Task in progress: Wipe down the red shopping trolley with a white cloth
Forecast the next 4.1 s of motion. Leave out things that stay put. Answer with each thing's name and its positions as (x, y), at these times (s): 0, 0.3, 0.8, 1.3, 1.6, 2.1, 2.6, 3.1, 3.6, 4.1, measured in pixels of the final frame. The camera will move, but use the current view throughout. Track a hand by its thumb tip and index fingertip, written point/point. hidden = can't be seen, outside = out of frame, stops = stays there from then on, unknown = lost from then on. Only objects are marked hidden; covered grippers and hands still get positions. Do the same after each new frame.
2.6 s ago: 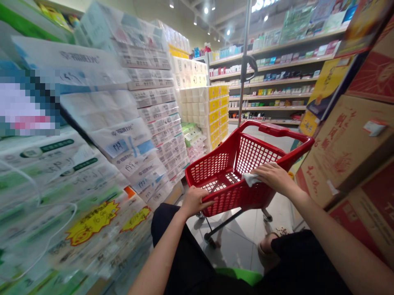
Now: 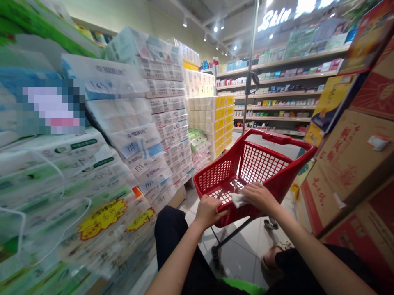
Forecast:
red shopping trolley: (245, 180) (245, 179) (246, 181) (247, 180) (244, 177) (238, 178) (234, 177) (229, 174) (228, 176) (229, 178)
white cloth: (239, 199) (245, 195) (232, 210) (251, 202) (241, 205) (256, 197) (260, 199) (246, 206) (248, 197) (249, 218)
left hand: (227, 211)/(220, 210) (229, 209)/(220, 209) (227, 213)/(225, 212) (227, 214)/(224, 199) (215, 199)/(212, 194) (229, 201)/(225, 196) (228, 204)/(231, 197) (234, 207)/(242, 194) (233, 207)/(235, 189) (244, 212)/(252, 208)
right hand: (242, 198)/(242, 196) (247, 194)/(249, 192) (233, 211)/(233, 206) (250, 199)/(252, 201) (233, 213)/(237, 210) (237, 202)/(241, 201) (259, 207)/(256, 194) (235, 218)/(241, 198) (256, 200)/(251, 192) (261, 209)/(256, 199)

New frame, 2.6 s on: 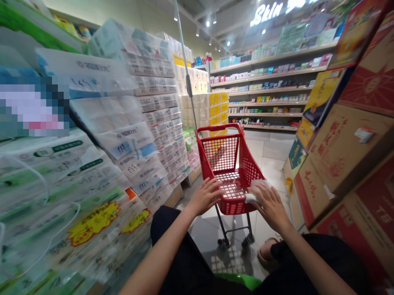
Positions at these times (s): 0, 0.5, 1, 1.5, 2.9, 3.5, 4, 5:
red shopping trolley: (228, 174) (223, 171) (222, 173) (223, 175) (220, 174) (217, 173) stops
white cloth: (254, 194) (240, 202) (242, 194) (243, 214) (213, 179) (227, 184) (224, 181) (234, 189)
left hand: (222, 201)/(225, 194) (228, 204)/(236, 191) (226, 203)/(229, 186) (238, 208)/(246, 203) (209, 177)/(212, 172) (218, 183)/(224, 177) (220, 181)/(225, 176) (230, 190)/(236, 182)
right hand: (253, 202)/(250, 190) (230, 215)/(234, 195) (249, 195)/(245, 188) (254, 204)/(250, 195) (240, 198)/(240, 188) (249, 191)/(251, 194) (239, 185)/(240, 183) (241, 192)/(238, 185)

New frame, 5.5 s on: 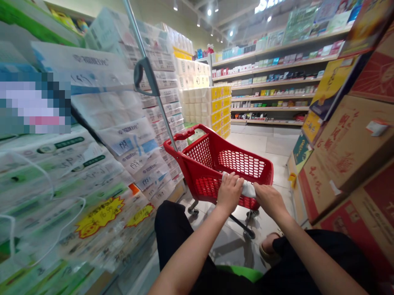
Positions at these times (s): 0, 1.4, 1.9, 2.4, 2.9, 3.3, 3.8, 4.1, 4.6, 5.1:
red shopping trolley: (219, 168) (216, 172) (222, 170) (222, 169) (222, 168) (221, 169) (219, 171) (218, 172) (222, 173) (226, 174)
white cloth: (245, 188) (221, 193) (218, 193) (219, 201) (217, 196) (248, 196) (236, 207) (230, 210) (237, 187) (239, 206)
left hand: (243, 188)/(245, 180) (216, 190)/(222, 186) (214, 189)/(221, 185) (237, 220)/(245, 202) (218, 182)/(223, 174) (230, 190)/(230, 187) (231, 210)/(226, 206) (219, 214)/(216, 208) (219, 213)/(213, 209) (219, 213)/(211, 210)
right hand: (254, 191)/(255, 192) (231, 208)/(232, 204) (245, 202)/(249, 200) (246, 200)/(239, 194) (218, 204)/(218, 198) (255, 198)/(250, 192) (236, 204)/(239, 202) (233, 212)/(228, 206) (246, 194)/(235, 188) (234, 208)/(227, 202)

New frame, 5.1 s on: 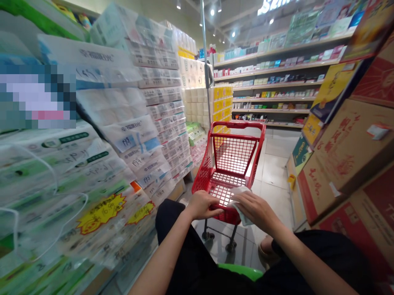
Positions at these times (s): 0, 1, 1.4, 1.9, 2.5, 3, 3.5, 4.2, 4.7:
red shopping trolley: (229, 173) (232, 172) (234, 172) (235, 171) (237, 176) (240, 174) (239, 173) (242, 173) (245, 173)
white cloth: (243, 205) (223, 209) (243, 199) (243, 185) (254, 186) (228, 196) (272, 177) (224, 198) (229, 204)
left hand: (223, 211)/(214, 208) (214, 194)/(215, 197) (217, 200)/(215, 204) (224, 197)/(219, 195) (209, 194)/(205, 196) (214, 195)/(211, 190) (216, 195)/(211, 188) (225, 198)/(215, 179) (231, 200)/(225, 183)
right hand: (238, 206)/(231, 200) (221, 210)/(224, 206) (240, 195)/(236, 189) (241, 179)/(239, 178) (255, 180)/(251, 175) (229, 192)/(225, 186) (271, 172)/(267, 167) (222, 193)/(223, 193) (231, 194)/(226, 187)

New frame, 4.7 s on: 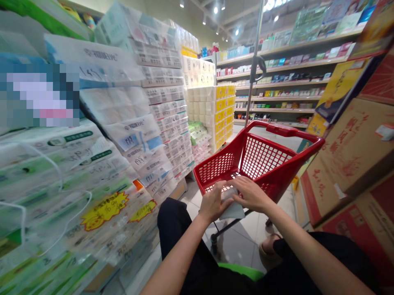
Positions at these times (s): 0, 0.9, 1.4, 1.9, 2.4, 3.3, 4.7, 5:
red shopping trolley: (247, 173) (249, 171) (248, 170) (245, 169) (234, 171) (238, 172) (233, 171) (232, 172)
white cloth: (231, 204) (223, 210) (209, 190) (243, 222) (224, 214) (240, 223) (220, 201) (231, 211)
left hand: (233, 200)/(228, 183) (222, 205)/(226, 199) (210, 187)/(212, 189) (249, 212)/(239, 207) (225, 207)/(223, 200) (238, 220)/(244, 211) (220, 191)/(224, 187) (235, 212)/(239, 203)
right hand: (233, 194)/(228, 187) (252, 182)/(251, 185) (252, 180)/(252, 184) (264, 178)/(262, 179) (242, 194)/(245, 199) (258, 199)/(257, 201) (243, 195)/(247, 202) (240, 196)/(243, 200)

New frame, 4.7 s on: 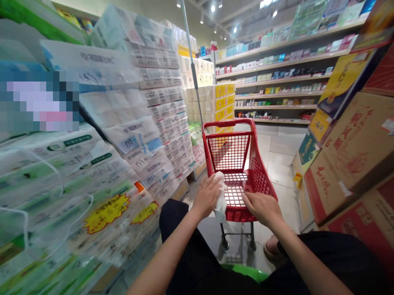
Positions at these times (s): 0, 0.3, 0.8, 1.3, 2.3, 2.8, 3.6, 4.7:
white cloth: (220, 202) (232, 211) (222, 211) (238, 218) (250, 214) (219, 205) (216, 206) (244, 211)
left hand: (221, 192)/(225, 187) (236, 213)/(240, 203) (222, 208)/(226, 200) (241, 210)/(243, 205) (251, 209)/(249, 206) (218, 201)/(219, 197) (214, 203)/(215, 198) (224, 204)/(223, 202)
right hand: (244, 195)/(249, 203) (241, 196)/(245, 200) (240, 198)/(239, 189) (236, 195)/(233, 180) (253, 198)/(245, 194) (249, 195)/(243, 196) (252, 197)/(246, 195) (243, 210)/(238, 206)

